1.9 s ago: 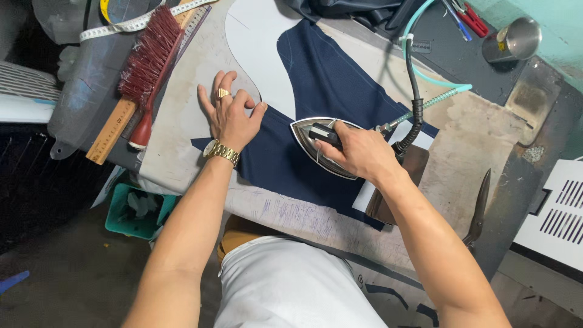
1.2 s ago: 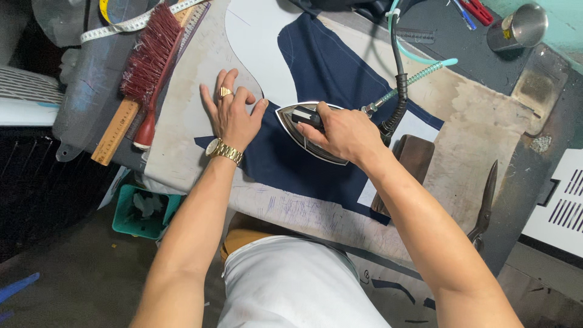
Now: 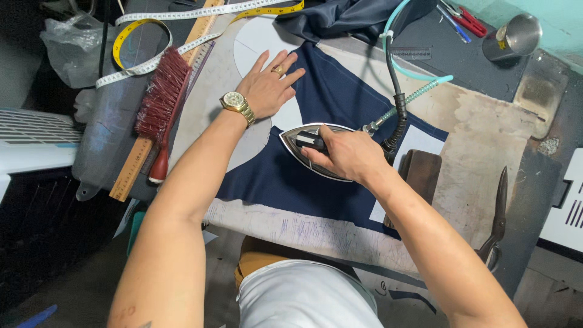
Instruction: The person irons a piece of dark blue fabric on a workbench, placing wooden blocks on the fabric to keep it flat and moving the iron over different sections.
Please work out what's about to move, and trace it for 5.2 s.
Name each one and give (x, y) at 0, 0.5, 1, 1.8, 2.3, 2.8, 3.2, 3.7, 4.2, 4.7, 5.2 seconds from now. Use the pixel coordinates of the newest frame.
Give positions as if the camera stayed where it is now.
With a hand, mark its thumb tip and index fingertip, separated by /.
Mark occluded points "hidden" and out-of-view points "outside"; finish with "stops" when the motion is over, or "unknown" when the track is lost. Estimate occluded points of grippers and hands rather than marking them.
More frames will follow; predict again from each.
steam iron with black handle: (326, 150) (320, 145) (309, 142) (297, 136) (306, 146) (302, 143) (302, 142) (304, 146) (306, 148) stops
dark brown rectangular block: (419, 182) (419, 182) (419, 182) (419, 182) (419, 182) (419, 182) (419, 182) (424, 171) (416, 172) (373, 183) (374, 173)
left hand: (294, 89)/(304, 70) (245, 171)/(238, 151) (216, 179)/(206, 165) (208, 180)/(201, 169) (204, 181)/(199, 171) (202, 183)/(197, 171) (206, 185)/(199, 174) (412, 203)/(418, 198) (411, 206)/(419, 201) (376, 206)/(380, 201) (375, 206)/(375, 201)
right hand: (303, 152)/(328, 143) (299, 150)/(321, 144) (284, 143)/(308, 139) (269, 119)/(296, 121) (282, 141)/(307, 136) (280, 141)/(304, 134) (280, 142)/(303, 136) (285, 140)/(302, 132) (278, 141)/(306, 133) (278, 140)/(304, 132) (285, 141)/(304, 136)

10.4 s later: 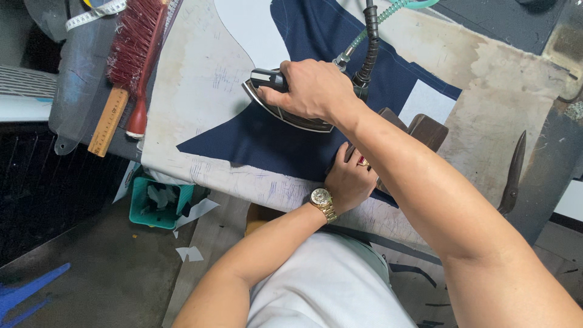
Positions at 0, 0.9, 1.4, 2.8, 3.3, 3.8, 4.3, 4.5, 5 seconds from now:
steam iron with black handle: (291, 98) (287, 97) (276, 90) (302, 1) (516, 117) (505, 112) (532, 94) stops
dark brown rectangular block: (370, 139) (333, 160) (378, 124) (292, 96) (286, 94) (291, 95) (293, 99) stops
dark brown rectangular block: (420, 139) (420, 139) (420, 139) (420, 139) (420, 139) (420, 139) (433, 169) (366, 128) (279, 79)
left hand: (371, 166)/(372, 165) (348, 160)/(358, 151) (363, 110)/(375, 106) (278, 108)/(299, 92) (284, 117)/(314, 82) (335, 132)/(354, 101) (413, 194)/(424, 173) (362, 162)/(364, 138) (343, 163)/(345, 154)
right hand: (258, 90)/(295, 90) (257, 86)/(285, 85) (242, 74)/(273, 74) outside (562, 72)/(557, 104) (560, 74)/(547, 88) (555, 79)/(558, 66) (418, 157)/(445, 128) (399, 176)/(426, 128)

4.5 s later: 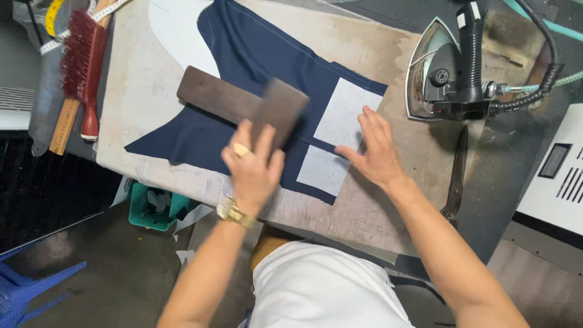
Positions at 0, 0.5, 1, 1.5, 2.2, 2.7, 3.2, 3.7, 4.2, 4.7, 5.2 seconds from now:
steam iron with black handle: (445, 75) (445, 75) (445, 75) (440, 71) (307, 131) (319, 139) (300, 131) (290, 129) stops
dark brown rectangular block: (275, 118) (201, 74) stops
left hand: (279, 152)/(272, 128) (271, 155)/(270, 146) (342, 165)/(349, 150) (344, 171)/(349, 146) (357, 189)/(358, 189) (238, 139)/(240, 129) (235, 112)/(234, 84) (228, 105)/(226, 85) stops
right hand: (337, 146)/(358, 117) (327, 168)/(354, 119) (341, 168)/(352, 122) (446, 34)/(446, 42) (282, 138)/(309, 125) (291, 140)/(318, 136) (266, 134)/(294, 130) (256, 129)/(286, 128) stops

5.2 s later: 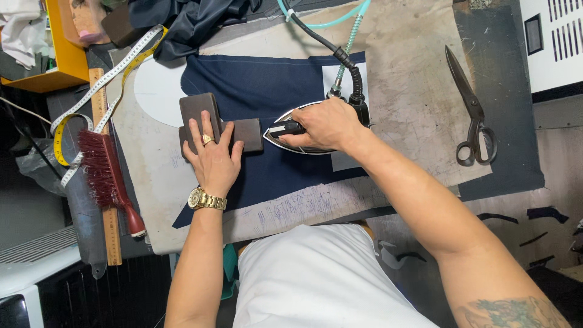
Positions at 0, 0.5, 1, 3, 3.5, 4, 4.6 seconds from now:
steam iron with black handle: (310, 128) (310, 126) (310, 127) (309, 119) (317, 115) (327, 129) (310, 128)
right hand: (285, 140)/(307, 126) (285, 136)/(307, 123) (285, 138)/(308, 124) (274, 113)/(270, 115) (281, 113)/(277, 114) (285, 146)/(316, 132) (284, 146)/(320, 129)

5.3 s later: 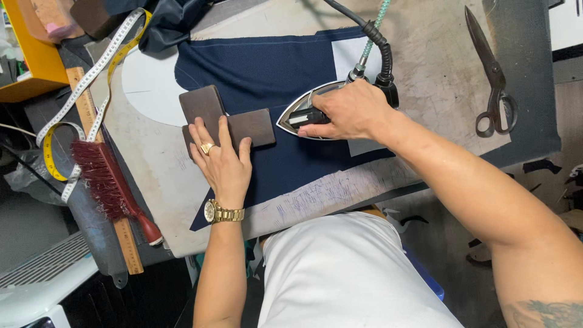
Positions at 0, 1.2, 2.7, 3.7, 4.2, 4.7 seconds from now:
steam iron with black handle: (323, 110) (340, 111) (366, 100) (365, 103) (371, 105) (375, 103)
dark brown rectangular block: (208, 123) (206, 121) (288, 136) (298, 140) (301, 138) (298, 133)
left hand: (246, 139)/(222, 118) (245, 140)/(223, 117) (314, 153)/(293, 139) (320, 176)/(318, 160) (318, 178)/(321, 164) (316, 178)/(317, 163)
right hand: (301, 131)/(328, 116) (314, 135)/(341, 116) (340, 130)/(362, 109) (323, 121)/(349, 94) (331, 121)/(357, 96) (337, 126)/(371, 101)

